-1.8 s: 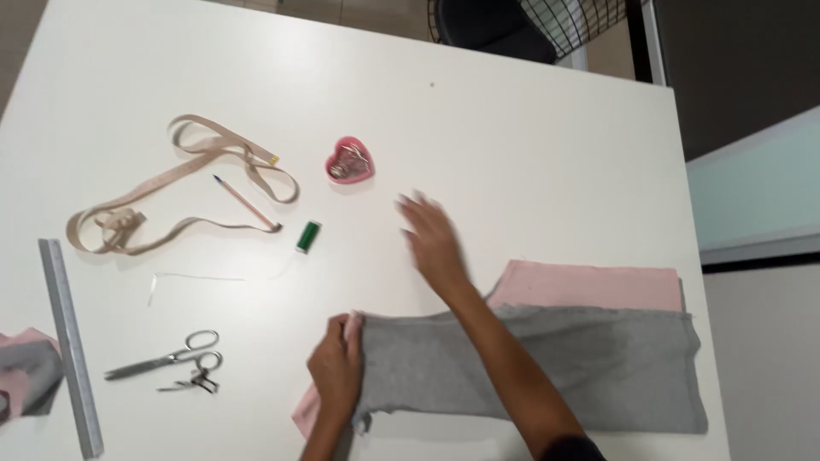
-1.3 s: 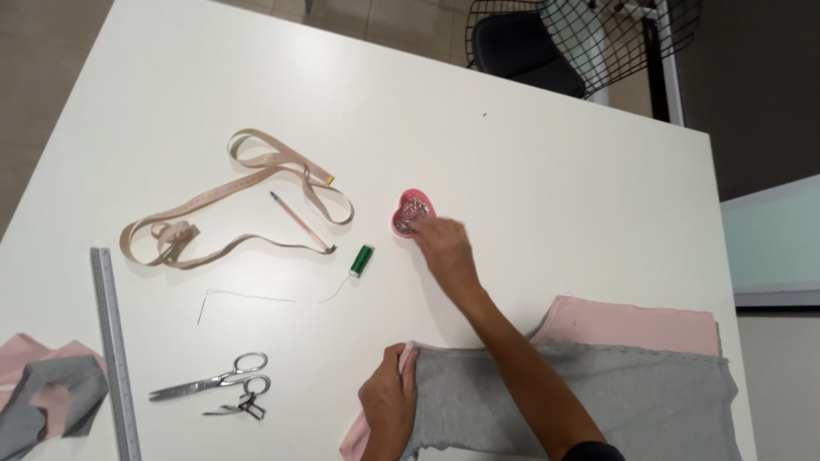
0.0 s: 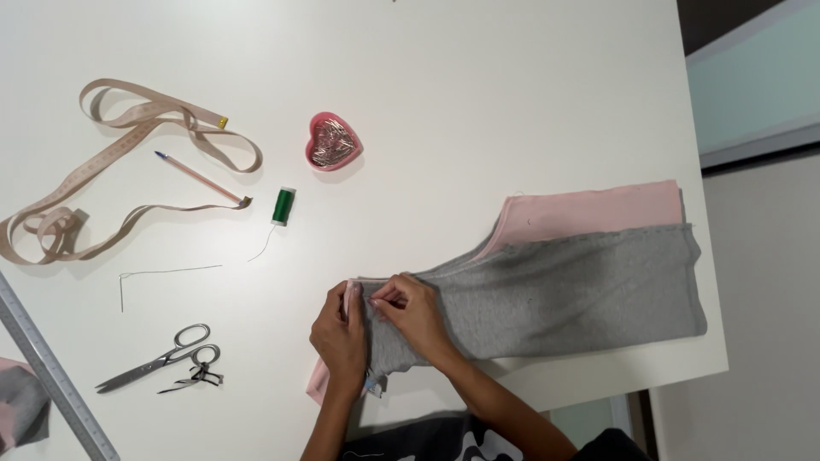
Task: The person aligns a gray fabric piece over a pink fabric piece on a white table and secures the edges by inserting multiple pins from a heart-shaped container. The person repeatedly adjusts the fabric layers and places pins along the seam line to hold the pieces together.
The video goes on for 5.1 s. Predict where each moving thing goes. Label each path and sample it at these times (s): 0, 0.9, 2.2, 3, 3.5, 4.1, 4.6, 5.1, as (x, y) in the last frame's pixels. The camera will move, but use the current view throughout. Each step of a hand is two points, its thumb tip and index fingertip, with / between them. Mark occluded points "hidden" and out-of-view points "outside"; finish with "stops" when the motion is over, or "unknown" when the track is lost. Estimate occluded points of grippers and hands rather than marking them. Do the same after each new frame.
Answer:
gray fabric piece: (532, 303) (538, 303) (529, 302) (556, 292) (552, 291) (560, 316) (556, 294) (541, 290)
left hand: (354, 290)/(356, 287) (356, 290)/(356, 285) (470, 328)/(451, 282) (520, 264)/(518, 233) (515, 245)/(513, 234) (504, 288)/(506, 287) (516, 243)/(505, 236) (501, 242)/(489, 236)
right hand: (372, 300)/(376, 304) (372, 301)/(377, 303) (509, 250)/(515, 238) (522, 241)/(527, 227) (657, 236)/(667, 235) (758, 313)/(761, 312) (722, 221)/(717, 228) (704, 300)/(716, 307)

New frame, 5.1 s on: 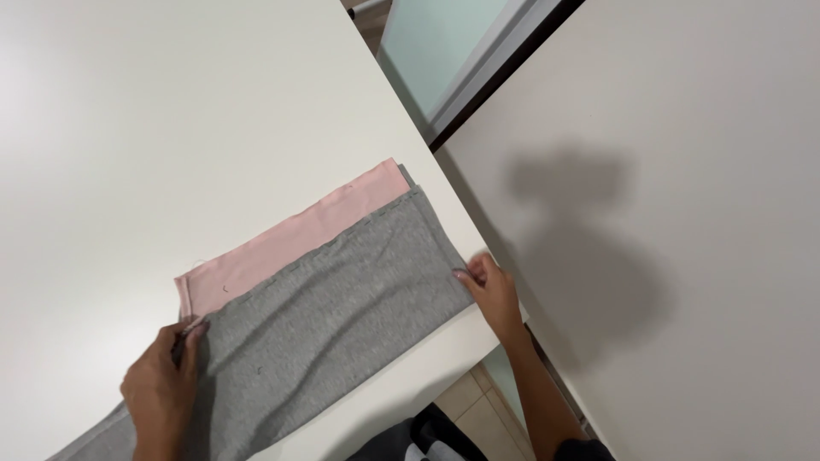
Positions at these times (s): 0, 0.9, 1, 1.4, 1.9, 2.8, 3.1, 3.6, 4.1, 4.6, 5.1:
gray fabric piece: (263, 365) (259, 365) (259, 367) (259, 366) (262, 366) (275, 367) (278, 359) (286, 361) (270, 365) (265, 375) (262, 375)
left hand: (200, 331)/(192, 327) (197, 326)/(178, 325) (196, 325)/(180, 325) (196, 325)/(183, 323) (196, 329)/(187, 325) (262, 291)/(247, 289) (291, 275)/(268, 284) (332, 261)/(313, 263) (215, 337)/(197, 343) (191, 343)/(185, 349) (196, 337)/(178, 341)
right hand: (456, 275)/(470, 276) (474, 298)/(486, 290) (470, 300)/(483, 281) (469, 299)/(480, 305) (468, 299)/(479, 299) (359, 392)/(360, 393) (361, 399)/(366, 395) (391, 306)/(389, 298) (366, 248)/(374, 205) (363, 253)/(369, 212) (361, 253)/(365, 213)

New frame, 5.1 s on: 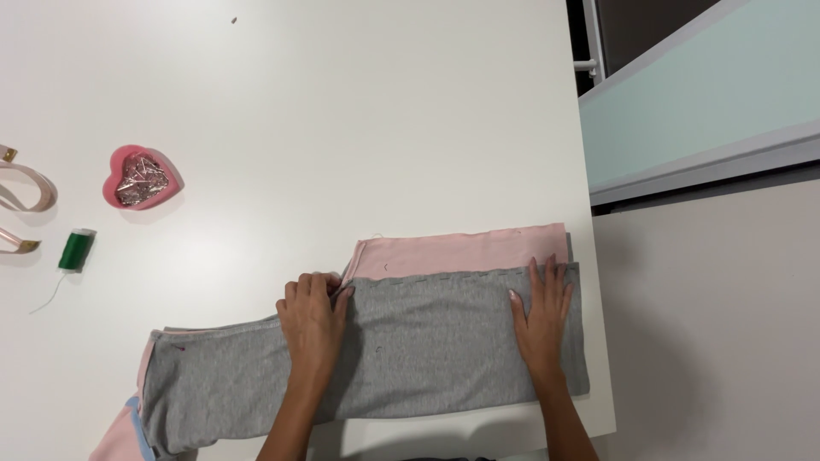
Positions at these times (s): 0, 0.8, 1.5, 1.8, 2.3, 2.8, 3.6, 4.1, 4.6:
pink heart-shaped pin container: (141, 178) (141, 178) (141, 178) (141, 178) (141, 178) (172, 177) (180, 186) (174, 189) (174, 189)
sewing pin: hidden hidden hidden hidden hidden hidden hidden (140, 202) (179, 183)
left hand: (348, 290)/(335, 286) (348, 293)/(336, 292) (352, 289)/(338, 285) (353, 290)/(342, 288) (348, 282)/(341, 281) (321, 290)/(329, 302) (332, 294)/(332, 296) (327, 295)/(328, 301) (334, 289)/(327, 293)
right hand: (514, 292)/(534, 260) (357, 277)/(353, 272) (347, 277)/(349, 269) (353, 278)/(353, 264) (310, 230)/(309, 214) (148, 174)/(138, 184) (168, 177)/(164, 180) (151, 197)/(137, 200) (183, 189)/(178, 184)

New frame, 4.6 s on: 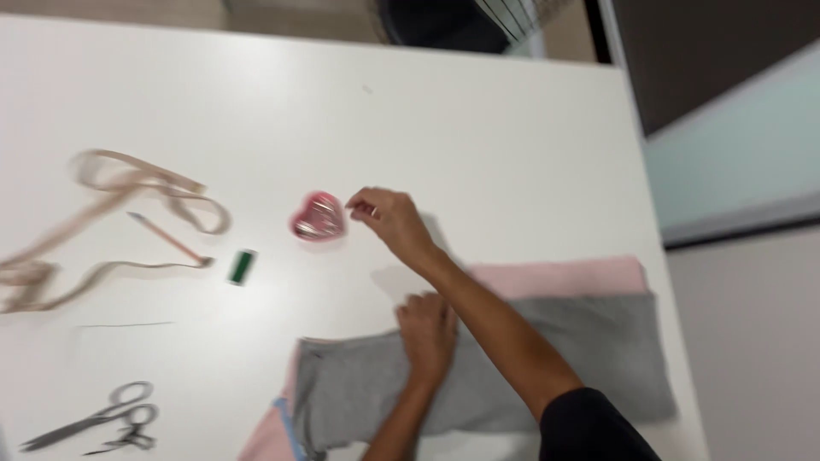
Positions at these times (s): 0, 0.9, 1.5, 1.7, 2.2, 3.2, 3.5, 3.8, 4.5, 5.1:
sewing pin: (350, 210) (484, 334) (492, 302) (490, 302) (490, 321) (526, 429) (536, 436) (553, 409) (457, 309) (462, 308)
left hand: (449, 308)/(444, 311) (462, 325)/(452, 297) (462, 315)/(454, 308) (461, 313)/(457, 309) (464, 313)/(463, 307) (430, 402)/(421, 356) (430, 403)/(416, 355) (411, 387)/(401, 355) (428, 346)/(418, 345) (453, 329)/(445, 302)
right hand: (352, 215)/(349, 210) (486, 339)/(484, 334) (495, 306)/(496, 303) (493, 308)/(495, 304) (491, 326)/(490, 322) (542, 447)/(542, 449) (554, 454)/(541, 443) (564, 430)/(558, 418) (459, 316)/(458, 311) (462, 311)/(472, 314)

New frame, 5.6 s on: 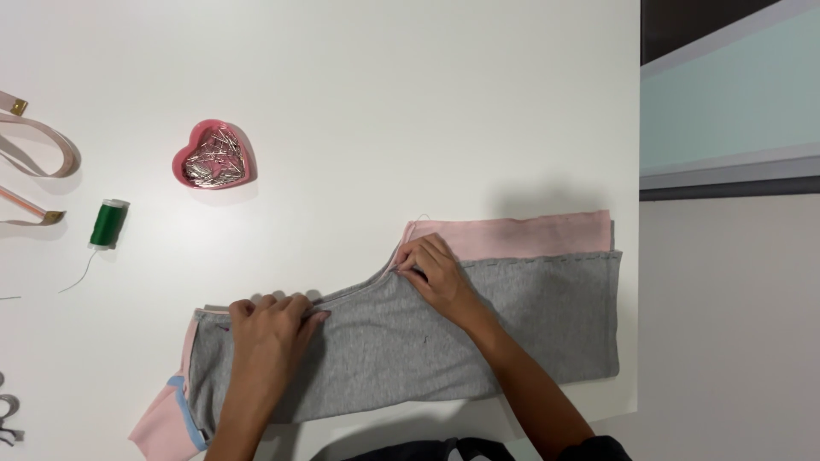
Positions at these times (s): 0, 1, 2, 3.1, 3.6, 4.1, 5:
pink heart-shaped pin container: (211, 156) (211, 156) (211, 156) (211, 156) (211, 156) (211, 156) (228, 172)
sewing pin: (397, 266) (395, 270) (346, 320) hidden hidden hidden hidden
left hand: (324, 314)/(306, 320) (343, 311)/(336, 310) (337, 307)/(338, 305) (392, 296)/(379, 288) (401, 293)/(396, 280) (405, 280)/(394, 279) (387, 276)/(380, 282)
right hand: (396, 268)/(405, 272) (394, 270)/(401, 271) (345, 322)/(351, 324) (408, 283)/(412, 267) (399, 274)/(404, 264) (415, 303)/(412, 294) (251, 191)/(250, 193)

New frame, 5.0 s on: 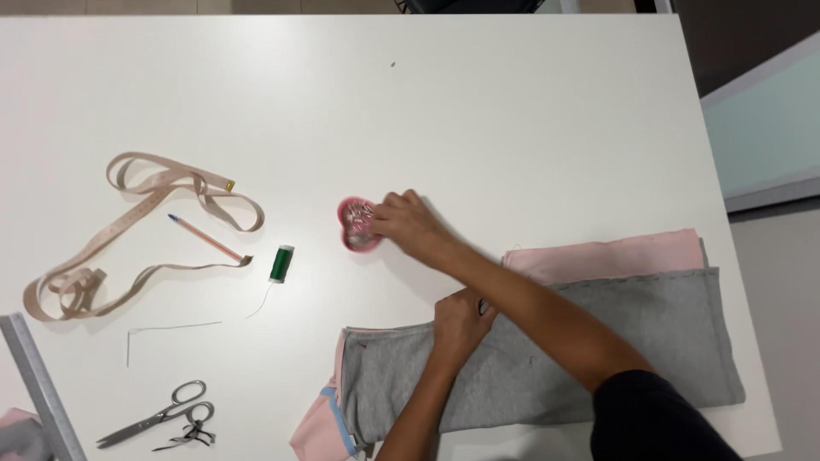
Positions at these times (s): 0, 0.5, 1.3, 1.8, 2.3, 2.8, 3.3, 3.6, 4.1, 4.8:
pink heart-shaped pin container: (361, 223) (390, 248) stops
right hand: (378, 236)/(377, 238) (394, 246)/(388, 240) (388, 253)/(389, 247) (389, 249)/(392, 246) (394, 258)/(392, 249) (397, 252)/(392, 250) (386, 259)/(393, 250) (386, 258)/(389, 254) (394, 254)/(390, 246) (394, 250)/(388, 244)

